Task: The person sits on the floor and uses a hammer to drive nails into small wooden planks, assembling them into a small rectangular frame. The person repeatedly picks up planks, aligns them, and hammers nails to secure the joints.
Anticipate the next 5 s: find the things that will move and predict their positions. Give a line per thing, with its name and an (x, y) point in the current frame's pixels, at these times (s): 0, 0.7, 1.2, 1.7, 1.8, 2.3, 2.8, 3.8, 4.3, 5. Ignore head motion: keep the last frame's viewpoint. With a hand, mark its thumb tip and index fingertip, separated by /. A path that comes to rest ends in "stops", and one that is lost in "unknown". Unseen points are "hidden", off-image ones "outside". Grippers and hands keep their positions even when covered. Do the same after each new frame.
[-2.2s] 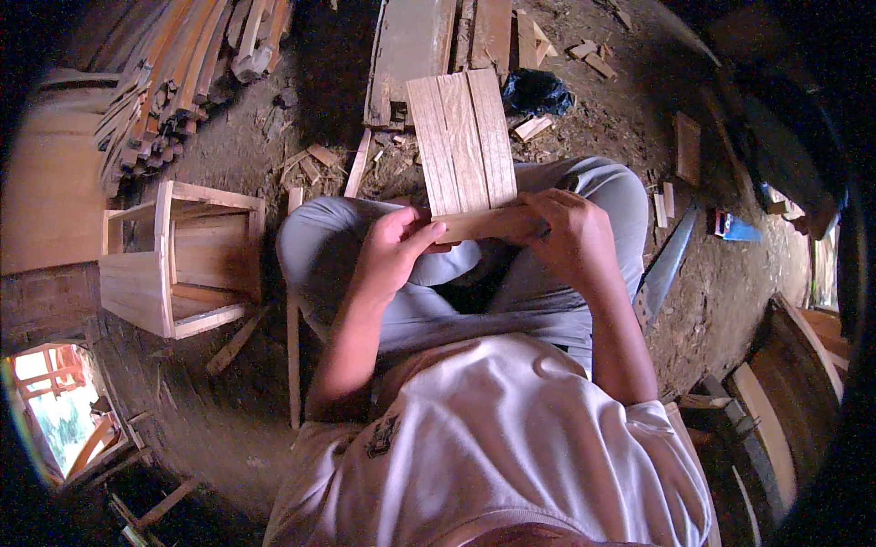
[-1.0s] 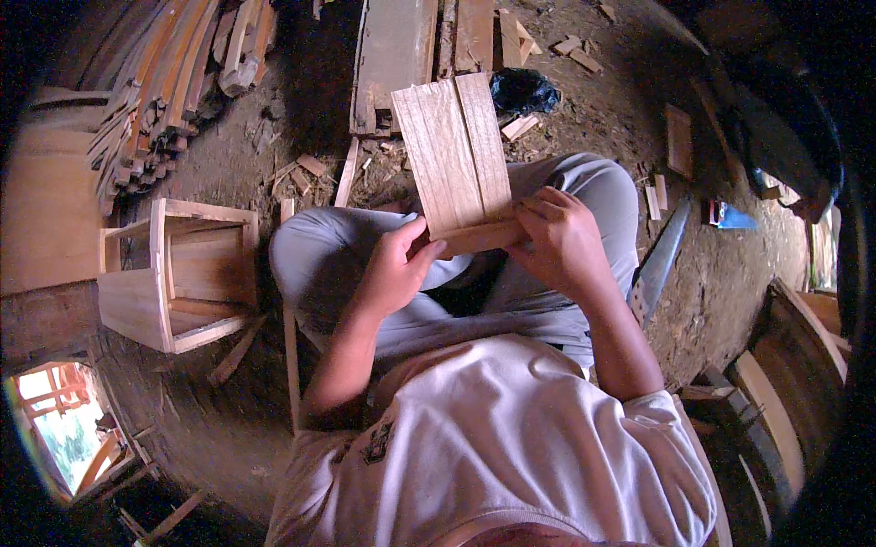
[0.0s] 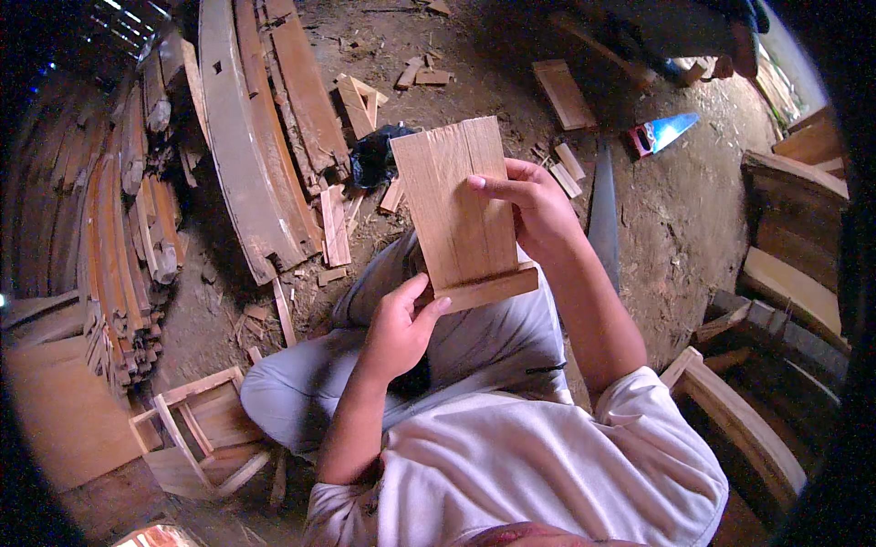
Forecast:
wooden plank panel with crosspiece: (463, 212) (468, 115) (469, 131) stops
left hand: (445, 300)/(449, 275) (451, 140)/(456, 143) (468, 159)/(462, 171) (362, 161)/(362, 163) (376, 158)/(374, 155) (378, 157)/(376, 156) (372, 157)/(371, 154) (468, 146)/(468, 131) (471, 147)/(462, 128) (357, 165)/(355, 162)
right hand: (475, 178)/(464, 174) (468, 229)/(489, 203) (474, 230)/(490, 205) (480, 230)/(490, 204) (482, 229)/(493, 203) (478, 227)/(492, 203) (475, 228)/(490, 202) (473, 236)/(488, 204) (470, 235)/(487, 203) (487, 225)/(499, 210)

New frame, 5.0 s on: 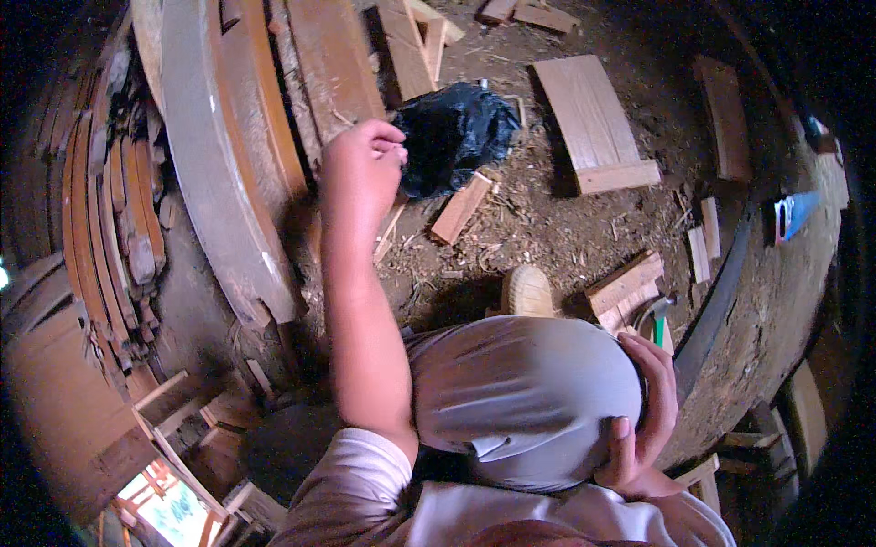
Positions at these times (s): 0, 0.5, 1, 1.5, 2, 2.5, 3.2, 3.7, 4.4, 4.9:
small metal nail: hidden hidden hidden (587, 130) (606, 163) stops
left hand: (400, 151)/(398, 145) (437, 128)/(438, 131) (418, 131)/(422, 130) (575, 131)/(585, 116) (604, 161)/(626, 140) (595, 163)/(613, 135) (603, 162)/(612, 132) (603, 158)/(606, 112) (604, 159)/(611, 114) (604, 159)/(614, 115)
right hand: (617, 422)/(633, 345) (623, 414)/(640, 341) (620, 418)/(635, 343) (599, 414)/(633, 351) (594, 407)/(629, 346) (594, 409)/(630, 348) (650, 401)/(657, 354) (650, 372)/(670, 356) (647, 372)/(662, 357) (642, 379)/(660, 358)

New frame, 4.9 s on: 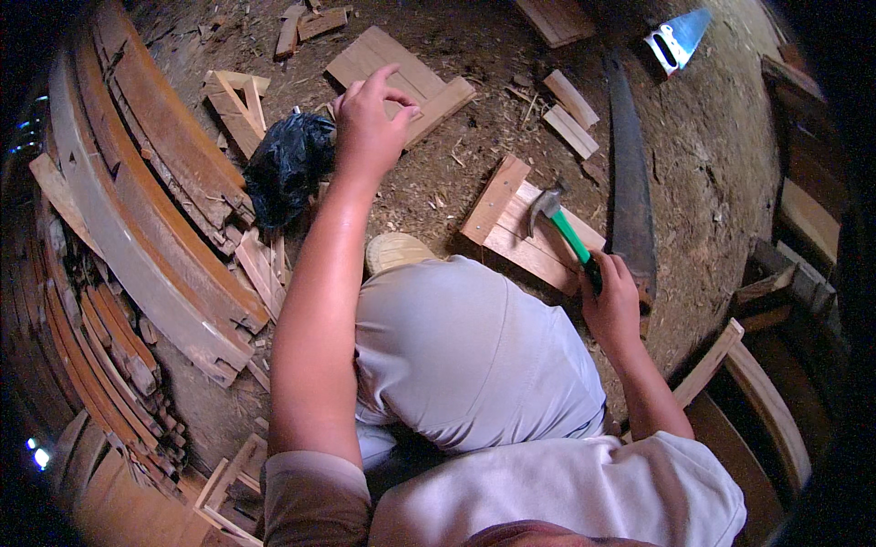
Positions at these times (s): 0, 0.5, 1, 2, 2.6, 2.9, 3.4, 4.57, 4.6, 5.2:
green-handled claw hammer: (572, 238) (582, 226) (507, 137) (490, 118) (498, 112) (496, 122) (515, 131) (477, 121) stops
left hand: (414, 106)/(399, 65) (425, 115)/(404, 75) (425, 112)/(399, 73) (429, 114)/(401, 80) (430, 113)/(402, 79) (434, 112)/(407, 81) (432, 136)/(414, 112) (432, 136)/(412, 126) stops
right hand: (587, 282)/(595, 253) (607, 276)/(607, 252) (551, 205)/(539, 162) (534, 192)/(518, 143) (536, 194)/(522, 146) (535, 205)/(524, 153) (547, 215)/(543, 176) (542, 200)/(524, 150) stops

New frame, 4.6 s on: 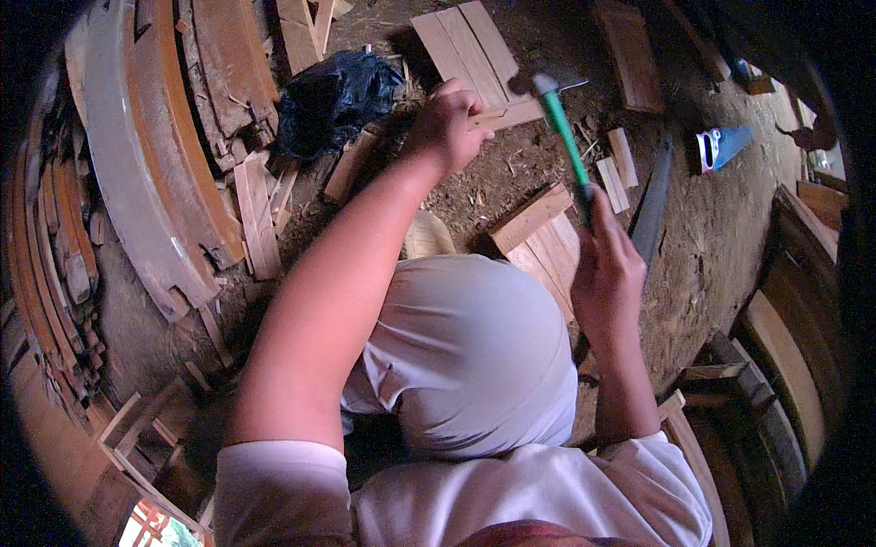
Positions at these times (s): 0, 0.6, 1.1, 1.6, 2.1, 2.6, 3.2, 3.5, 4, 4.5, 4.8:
green-handled claw hammer: (567, 139) (555, 137) (566, 137) (619, 122) (540, 150) (604, 115) (539, 146) (624, 144) (537, 156) (538, 156) (544, 191)
right hand: (588, 234)/(594, 185) (585, 231)/(588, 184) (589, 234)/(598, 182) (606, 218)/(620, 172) (586, 231)/(585, 187) (611, 214)/(620, 166) (574, 222)/(575, 179) (603, 216)/(619, 178) (562, 230)/(565, 183) (558, 227)/(566, 183) (555, 246)/(571, 214)

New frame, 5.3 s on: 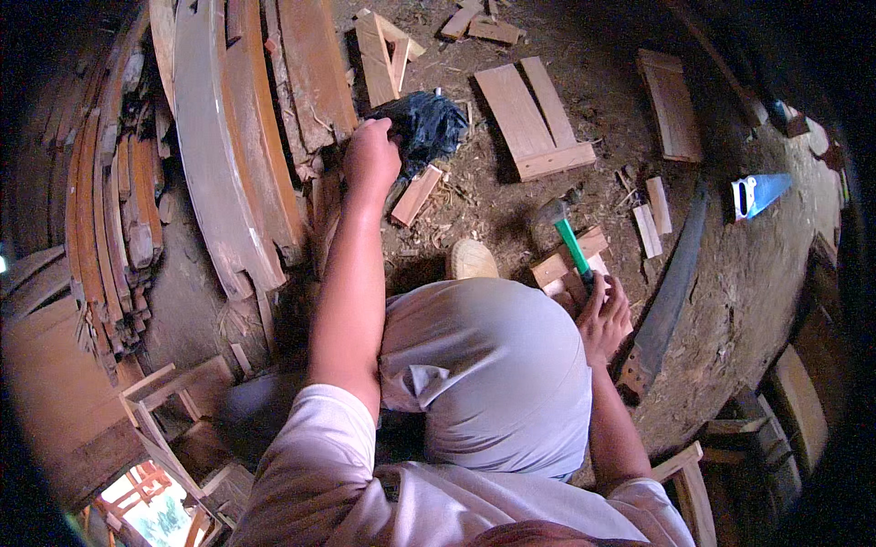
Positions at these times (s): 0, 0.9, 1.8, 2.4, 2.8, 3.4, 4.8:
wooden plank panel with crosspiece: (531, 118) (531, 118) (531, 118) (531, 118) (531, 118) (535, 106) (509, 108)
green-handled claw hammer: (572, 246) (577, 248) (582, 251) (571, 221) stops
small metal nail: hidden hidden (408, 132) (504, 131) hidden hidden hidden
left hand: (391, 131)/(388, 124) (390, 122)/(383, 121) (398, 129)/(399, 131) (490, 114)/(484, 119) (501, 147)/(489, 153) (531, 171)/(504, 126) (524, 124)/(501, 105)
right hand: (588, 304)/(601, 271) (560, 298)/(595, 271) (560, 295)/(596, 272) (605, 159)/(616, 143) (566, 127)/(573, 120) (564, 114)/(564, 114) (550, 132)/(549, 114)

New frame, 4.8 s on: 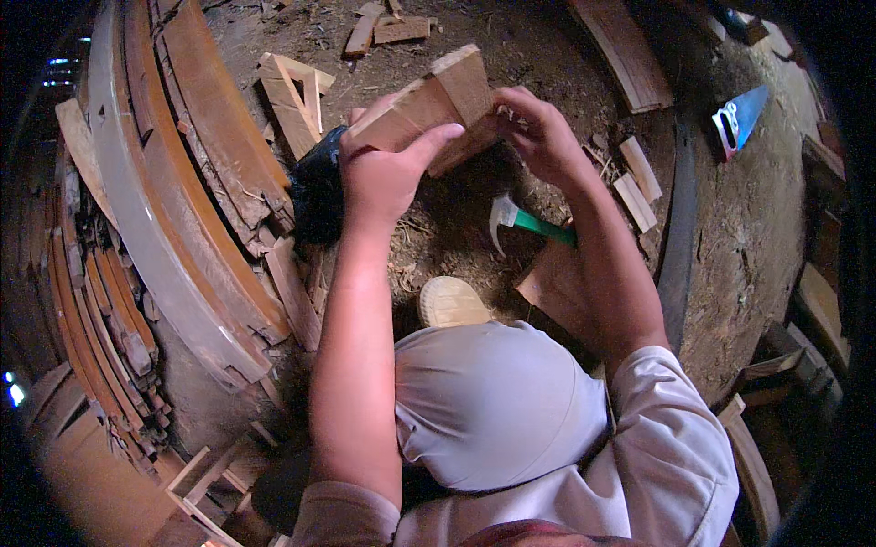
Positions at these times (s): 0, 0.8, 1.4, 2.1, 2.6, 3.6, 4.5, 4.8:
wooden plank panel with crosspiece: (435, 116) (456, 111) (445, 112) (431, 112) (395, 130) (406, 132) (424, 125) (420, 125)
green-handled claw hammer: (537, 226) (574, 211) (619, 34) (613, 105) (633, 185) (620, 181) (586, 157) (585, 165)
left hand: (455, 131)/(425, 116) (472, 121)/(447, 115) (468, 122)/(450, 115) (440, 109)/(421, 105) (341, 111)/(353, 104) (400, 112)/(363, 92) (438, 118)/(417, 106) (432, 117)/(410, 106)
right hand: (494, 125)/(486, 104) (620, 261)/(620, 234) (703, 220)/(700, 167) (648, 216)/(643, 189) (623, 250)/(631, 220) (637, 230)/(643, 223) (607, 175)/(590, 185) (609, 182)/(587, 192)

